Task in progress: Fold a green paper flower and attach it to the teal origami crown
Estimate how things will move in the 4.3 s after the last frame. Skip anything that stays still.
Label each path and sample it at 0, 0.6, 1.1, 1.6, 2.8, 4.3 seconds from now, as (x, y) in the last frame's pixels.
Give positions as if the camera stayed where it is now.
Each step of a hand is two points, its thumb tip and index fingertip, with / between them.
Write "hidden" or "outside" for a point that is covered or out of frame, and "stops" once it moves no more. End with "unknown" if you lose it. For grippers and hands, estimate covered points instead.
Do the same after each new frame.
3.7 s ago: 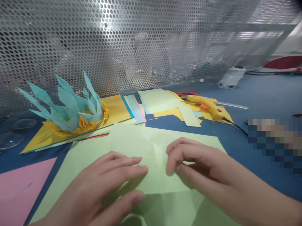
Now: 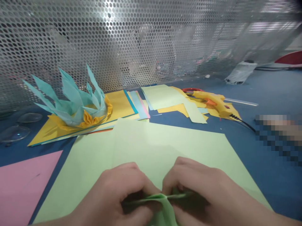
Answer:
small folded green origami paper: (163, 202) (159, 194) (160, 187) (159, 195) (157, 202) (160, 184)
right hand: (177, 196)/(168, 206) (177, 192)/(157, 195) (176, 191)/(158, 190) (177, 195)/(156, 199) (162, 203)/(160, 207) (163, 188)/(167, 210)

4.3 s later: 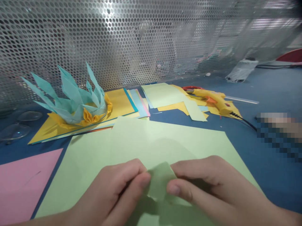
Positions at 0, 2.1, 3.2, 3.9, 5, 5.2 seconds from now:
small folded green origami paper: (160, 181) (155, 195) (146, 190) (154, 189) (151, 180) (148, 179)
left hand: (146, 175)/(140, 202) (146, 183)/(137, 209) (146, 163)/(145, 186) (166, 213)/(177, 173) (157, 195)/(160, 184) (159, 191)/(152, 191)
right hand: (163, 184)/(167, 206) (166, 200)/(155, 182) (160, 215)/(147, 212) (170, 184)/(158, 179) (162, 187)/(161, 182) (160, 183)/(169, 196)

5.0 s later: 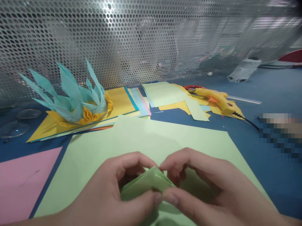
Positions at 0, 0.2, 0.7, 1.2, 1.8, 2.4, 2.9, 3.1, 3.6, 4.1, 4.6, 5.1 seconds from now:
small folded green origami paper: (152, 181) (150, 179) (157, 194) (165, 176) (167, 174) (167, 181) (168, 178) (164, 171) (161, 166) (162, 170) (160, 173) (159, 168)
left hand: (158, 195)/(162, 185) (160, 192)/(154, 191) (162, 184)/(162, 188) (152, 171)/(145, 181) (159, 187)/(153, 185) (161, 196)/(154, 200) (162, 192)/(153, 192) (164, 193)/(151, 189) (161, 175)/(143, 178) (160, 172)/(146, 172) (163, 187)/(155, 188) (163, 184)/(150, 189)
right hand: (164, 187)/(163, 183) (162, 184)/(171, 197) (162, 187)/(169, 197) (167, 171)/(173, 187) (166, 172)/(176, 187) (165, 183)/(181, 202) (164, 181)/(170, 197) (163, 177)/(171, 195) (167, 174)/(152, 178) (167, 171)/(162, 191) (172, 174)/(165, 163) (172, 169)/(179, 165)

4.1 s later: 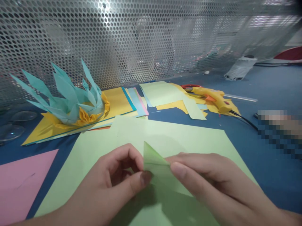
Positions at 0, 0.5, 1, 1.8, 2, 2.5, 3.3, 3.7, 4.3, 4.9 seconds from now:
small folded green origami paper: (159, 171) (157, 174) (156, 168) (156, 174) (154, 176) (153, 180) (155, 181) (156, 180) (152, 170) (154, 171)
left hand: (156, 173)/(142, 173) (159, 187)/(152, 189) (160, 184)/(146, 190) (161, 189)/(149, 190) (163, 198)/(151, 188) (164, 199)/(146, 193) (160, 203)/(152, 198) (159, 197)/(149, 200) (158, 181)/(142, 184) (155, 183)/(141, 186)
right hand: (163, 172)/(158, 192) (169, 174)/(161, 164) (169, 170)/(174, 166) (176, 174)/(169, 177) outside/(175, 196) outside/(167, 207) (151, 198)/(157, 189) (157, 203)/(155, 185) (154, 188)/(147, 190) (157, 174)/(163, 185)

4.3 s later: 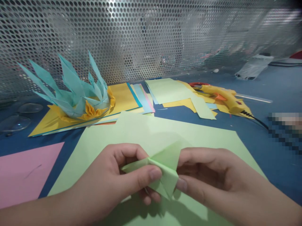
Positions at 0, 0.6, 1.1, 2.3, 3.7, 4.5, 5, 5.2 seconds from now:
small folded green origami paper: (163, 168) (165, 169) (165, 171) (163, 175) (168, 185) (160, 170) (162, 167) (163, 166)
left hand: (169, 180)/(152, 182) (166, 181)/(151, 183) (167, 191)/(151, 191) (170, 192)/(150, 198) (164, 179)/(154, 192) (147, 161)/(151, 168) (148, 167)/(178, 157) (153, 172)/(178, 153)
right hand: (164, 186)/(159, 189) (169, 173)/(175, 184) (163, 183)/(180, 197) (163, 183)/(172, 199) (166, 186)/(177, 201) (171, 179)/(180, 186) (170, 176)/(174, 161) (168, 178)/(176, 172)

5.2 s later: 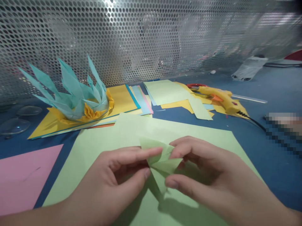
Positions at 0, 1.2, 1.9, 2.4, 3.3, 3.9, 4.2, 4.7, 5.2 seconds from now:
small folded green origami paper: (159, 166) (164, 168) (165, 169) (168, 171) (169, 177) (159, 172) (160, 174) (165, 181) (168, 189)
left hand: (150, 172)/(174, 153) (151, 176)/(170, 164) (153, 180)/(166, 172) (154, 181)/(168, 174) (155, 173)/(172, 165) (155, 180)/(162, 149) (163, 189)/(167, 194) (159, 178)/(157, 194) (163, 185)/(151, 191)
right hand: (164, 178)/(173, 172) (167, 171)/(182, 184) (166, 180)/(159, 150) (166, 180)/(161, 149) (163, 187)/(151, 147) (165, 179)/(157, 145) (164, 185)/(156, 149) (160, 191)/(154, 171) (162, 199)/(182, 214)

